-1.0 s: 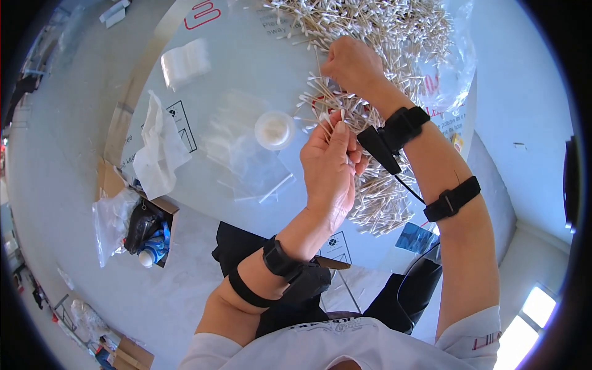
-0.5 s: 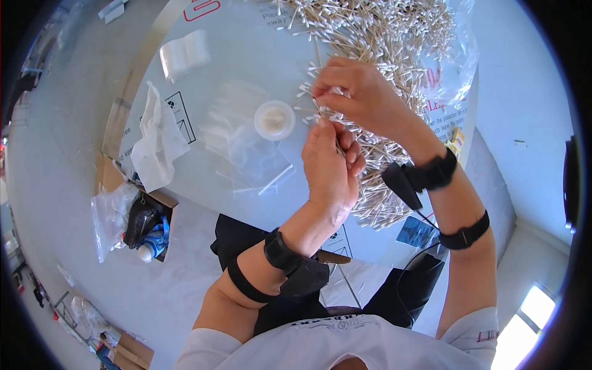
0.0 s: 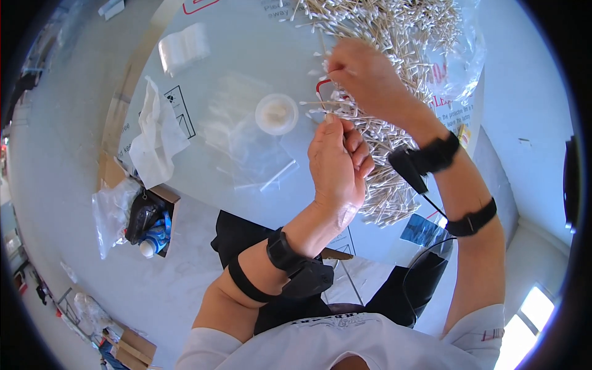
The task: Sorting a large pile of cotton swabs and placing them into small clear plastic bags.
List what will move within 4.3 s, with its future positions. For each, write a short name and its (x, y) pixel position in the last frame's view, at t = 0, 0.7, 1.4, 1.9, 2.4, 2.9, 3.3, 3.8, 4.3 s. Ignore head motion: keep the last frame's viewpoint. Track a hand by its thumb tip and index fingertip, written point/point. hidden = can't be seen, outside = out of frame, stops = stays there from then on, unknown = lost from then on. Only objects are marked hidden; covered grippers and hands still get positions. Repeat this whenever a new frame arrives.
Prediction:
small bundle of cotton swabs: (339, 135) (364, 146) (398, 163) (360, 131) (345, 139) (349, 135) stops
left hand: (331, 114)/(346, 129) (363, 129)/(370, 158) (404, 148)/(400, 184) (356, 110)/(368, 137) (329, 109)/(350, 116) (342, 110)/(355, 128) (343, 108)/(356, 126) (345, 112)/(356, 128) (350, 112)/(360, 130)
right hand: (334, 81)/(339, 78) (399, 91)/(403, 85) (368, 94)/(374, 87) (335, 50)/(339, 44) (368, 92)/(366, 85) (365, 51)/(372, 51) (364, 52)/(368, 49) (359, 26)/(364, 27) (351, 9)/(347, 6)

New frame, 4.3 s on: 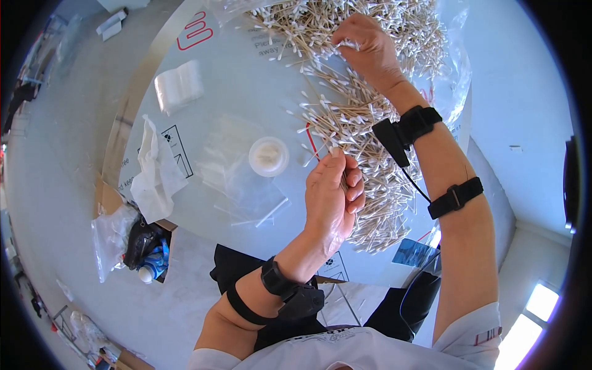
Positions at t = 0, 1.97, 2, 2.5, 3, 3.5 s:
loose clump of cotton swabs: hidden hidden hidden (338, 42) (380, 88) (396, 75)
right hand: (341, 44)/(338, 41) (353, 62)/(355, 56) (354, 70)/(355, 64) (331, 57)/(341, 42) (388, 92)/(387, 92) (390, 78)/(387, 73)

